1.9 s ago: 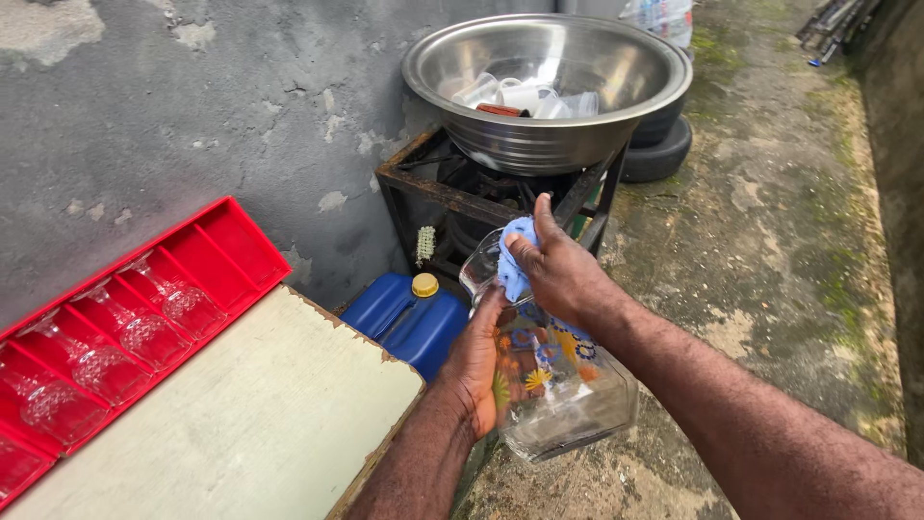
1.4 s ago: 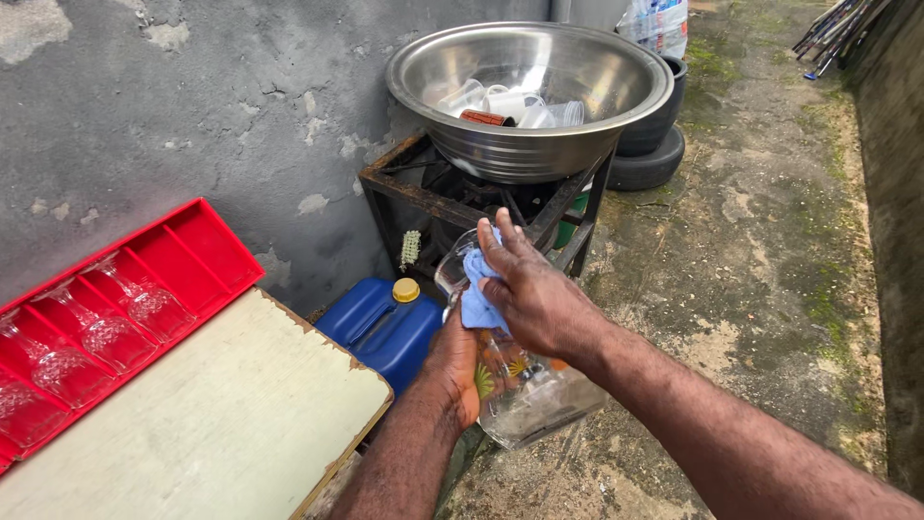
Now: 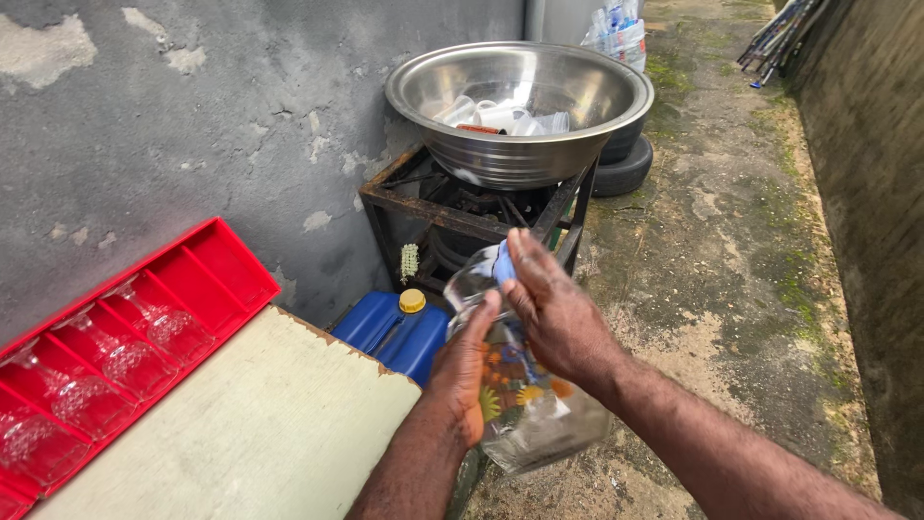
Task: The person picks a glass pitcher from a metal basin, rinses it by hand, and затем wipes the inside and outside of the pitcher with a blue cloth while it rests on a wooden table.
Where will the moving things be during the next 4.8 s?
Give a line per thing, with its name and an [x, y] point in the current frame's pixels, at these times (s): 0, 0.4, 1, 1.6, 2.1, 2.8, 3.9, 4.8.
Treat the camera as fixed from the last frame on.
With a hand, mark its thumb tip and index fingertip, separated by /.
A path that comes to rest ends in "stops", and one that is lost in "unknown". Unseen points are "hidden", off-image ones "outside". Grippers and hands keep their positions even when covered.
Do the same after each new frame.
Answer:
glass pitcher with flower print: [523, 368] [482, 343] [498, 279] [539, 310] [571, 323] [558, 304] [628, 340] [683, 352]
blue cloth: [504, 264] [486, 296] [557, 242] [612, 276] [658, 285] [655, 333] [701, 373] [744, 362]
left hand: [501, 300]/[510, 327] [450, 279]/[468, 304] [449, 261]/[511, 261] [493, 308]/[552, 286] [533, 321]/[582, 319] [505, 278]/[544, 290] [618, 281]/[619, 304] [660, 300]/[670, 337]
right hand: [511, 280]/[523, 236] [479, 314]/[479, 278] [544, 278]/[563, 213] [598, 311]/[594, 255] [655, 310]/[650, 262] [673, 286]/[643, 285] [684, 314]/[653, 320] [732, 317]/[689, 330]

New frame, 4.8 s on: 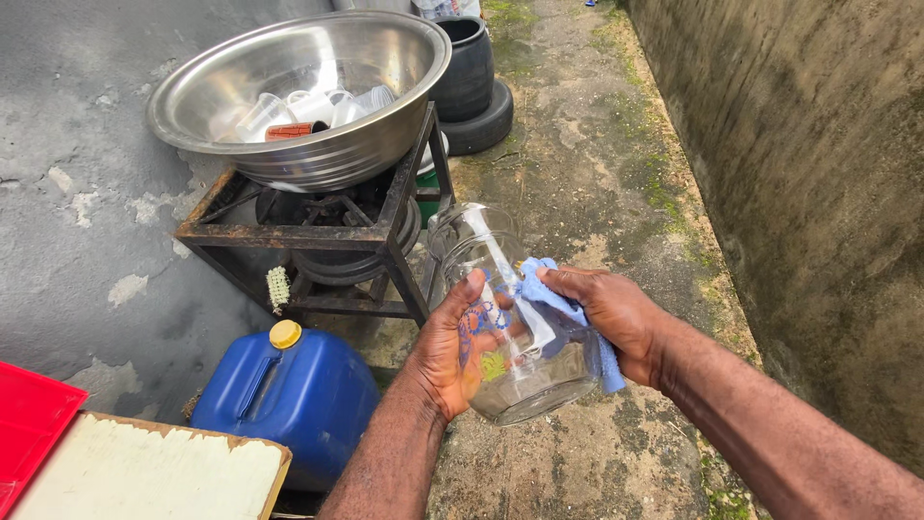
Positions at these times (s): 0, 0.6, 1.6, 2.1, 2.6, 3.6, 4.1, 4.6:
glass pitcher with flower print: [513, 318] [473, 316] [455, 337] [529, 322] [538, 325] [454, 251] [429, 272] [447, 274]
blue cloth: [566, 311] [552, 284] [541, 306] [535, 307] [538, 326] [511, 319] [504, 343] [527, 282]
left hand: [470, 276]/[507, 303] [393, 281]/[481, 270] [372, 286]/[472, 297] [480, 302]/[483, 312] [496, 275]/[538, 309] [396, 280]/[470, 249] [378, 265]/[444, 239] [371, 273]/[426, 259]
right hand: [540, 272]/[518, 292] [532, 267]/[548, 224] [519, 259]/[499, 268] [515, 272]/[551, 212] [537, 326]/[549, 247] [538, 293]/[510, 238] [531, 321]/[491, 260] [557, 222]/[564, 177]

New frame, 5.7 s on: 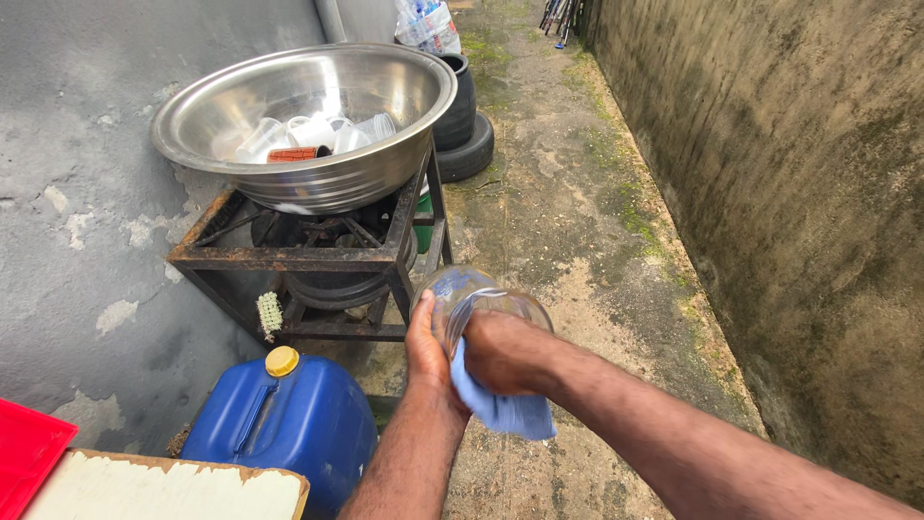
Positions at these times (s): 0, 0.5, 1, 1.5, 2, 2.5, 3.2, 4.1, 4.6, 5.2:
glass pitcher with flower print: [479, 315] [475, 277] [497, 310] [505, 325] [487, 330] [499, 328] [489, 313] [490, 311] [501, 314] [472, 317]
blue cloth: [502, 402] [491, 352] [548, 413] [532, 410] [539, 433] [529, 413] [493, 364] [481, 347] [514, 381] [512, 385]
left hand: [421, 287]/[471, 283] [428, 236]/[467, 244] [457, 263]/[511, 287] [471, 280]/[507, 302] [446, 294]/[465, 318] [459, 286]/[481, 310] [445, 279]/[480, 288] [440, 280]/[472, 280] [450, 244]/[492, 276] [402, 282]/[443, 281]
right hand: [478, 364]/[473, 365] [460, 311]/[461, 310] [489, 353]/[464, 344] [493, 361]/[486, 354] [478, 376]/[458, 363] [465, 353]/[453, 348] [455, 307]/[435, 298] [458, 294]/[446, 293] [462, 318]/[452, 311] [450, 370]/[433, 359]

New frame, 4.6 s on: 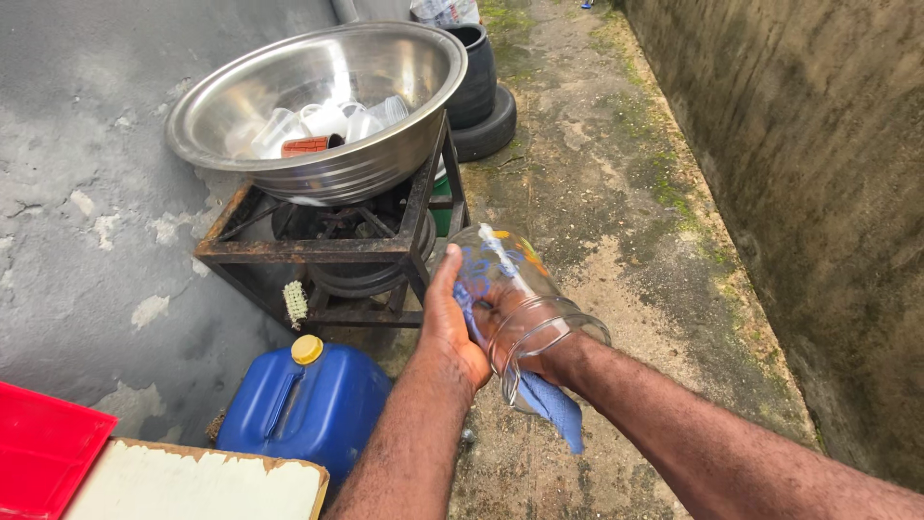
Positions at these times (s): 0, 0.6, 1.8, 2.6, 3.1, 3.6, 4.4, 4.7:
glass pitcher with flower print: [513, 306] [483, 308] [479, 293] [500, 316] [526, 325] [478, 302] [519, 298] [518, 301]
blue cloth: [527, 376] [526, 378] [512, 354] [526, 379] [507, 336] [526, 384] [492, 306] [494, 317]
left hand: [457, 234]/[503, 266] [408, 274]/[452, 272] [431, 246]/[482, 259] [433, 268]/[496, 280] [441, 272]/[490, 265] [418, 265]/[464, 279] [431, 258]/[487, 280] [429, 262]/[481, 262]
right hand: [472, 311]/[462, 304] [461, 364]/[444, 352] [477, 309]/[460, 318] [459, 343]/[441, 329] [490, 309]/[464, 275] [481, 328]/[464, 337] [479, 227]/[457, 247] [478, 303]/[459, 286]

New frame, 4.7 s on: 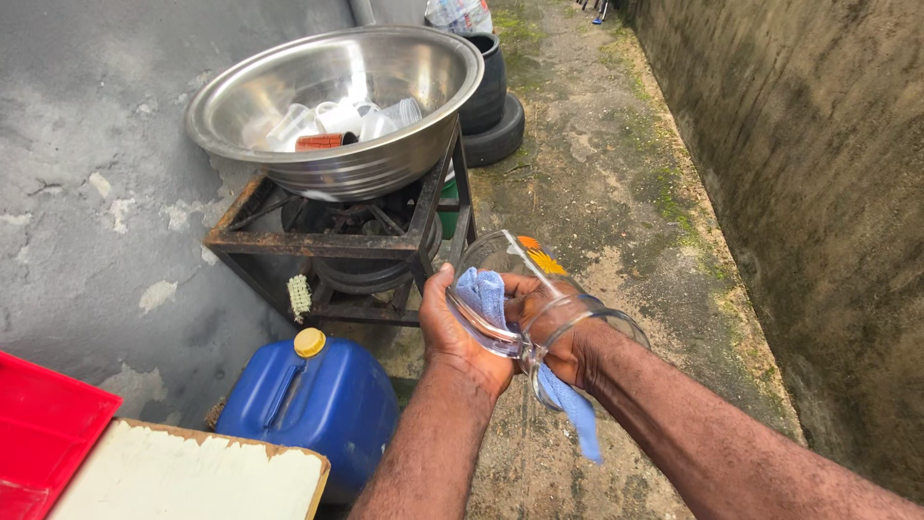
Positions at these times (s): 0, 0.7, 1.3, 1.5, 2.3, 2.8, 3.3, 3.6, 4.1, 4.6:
glass pitcher with flower print: [531, 306] [504, 290] [512, 295] [537, 316] [468, 307] [503, 294] [504, 322] [495, 300] [454, 286] [442, 311]
blue cloth: [505, 321] [483, 311] [476, 292] [494, 305] [471, 322] [466, 290] [496, 351] [468, 304] [462, 313] [473, 348]
left hand: [445, 262]/[496, 265] [413, 285]/[474, 269] [430, 303]/[480, 285] [469, 313]/[485, 313] [418, 270]/[443, 296] [434, 267]/[485, 255] [452, 233]/[495, 257] [406, 263]/[465, 251] [364, 269]/[415, 250] [378, 278]/[417, 265]
right hand: [491, 305]/[472, 287] [483, 310]/[477, 272] [487, 265]/[474, 251] [508, 298]/[491, 295] [477, 299]/[450, 292] [458, 257]/[455, 254] [464, 316]/[449, 299] [474, 292]/[459, 265] [451, 324]/[436, 307] [463, 340]/[467, 347]

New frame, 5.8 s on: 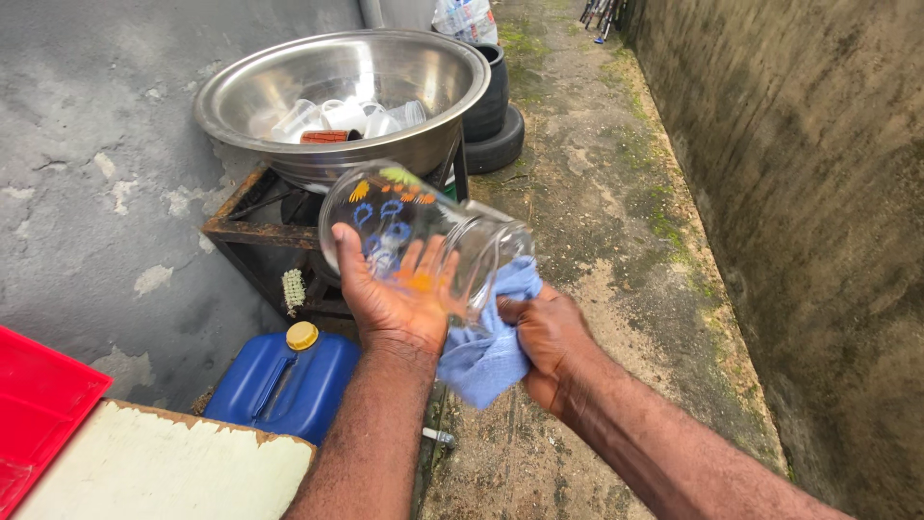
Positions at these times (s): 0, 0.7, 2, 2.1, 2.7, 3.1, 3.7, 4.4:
glass pitcher with flower print: [422, 243] [426, 253] [512, 323] [513, 332] [509, 339] [465, 297] [387, 266] [339, 308]
blue cloth: [488, 344] [490, 357] [568, 229] [585, 276] [562, 283] [528, 294] [477, 324] [427, 359]
left hand: [335, 239]/[393, 252] [372, 220]/[415, 244] [536, 318]/[487, 249] [540, 331]/[479, 253] [506, 324]/[477, 284] [421, 265]/[476, 256] [319, 254]/[369, 256] [269, 304]/[323, 298]
right hand: [500, 305]/[484, 294] [490, 309]/[469, 309] [592, 187]/[575, 164] [549, 202]/[539, 191] [572, 226]/[545, 246] [541, 264]/[508, 284] [480, 304]/[466, 273] [411, 339]/[414, 335]

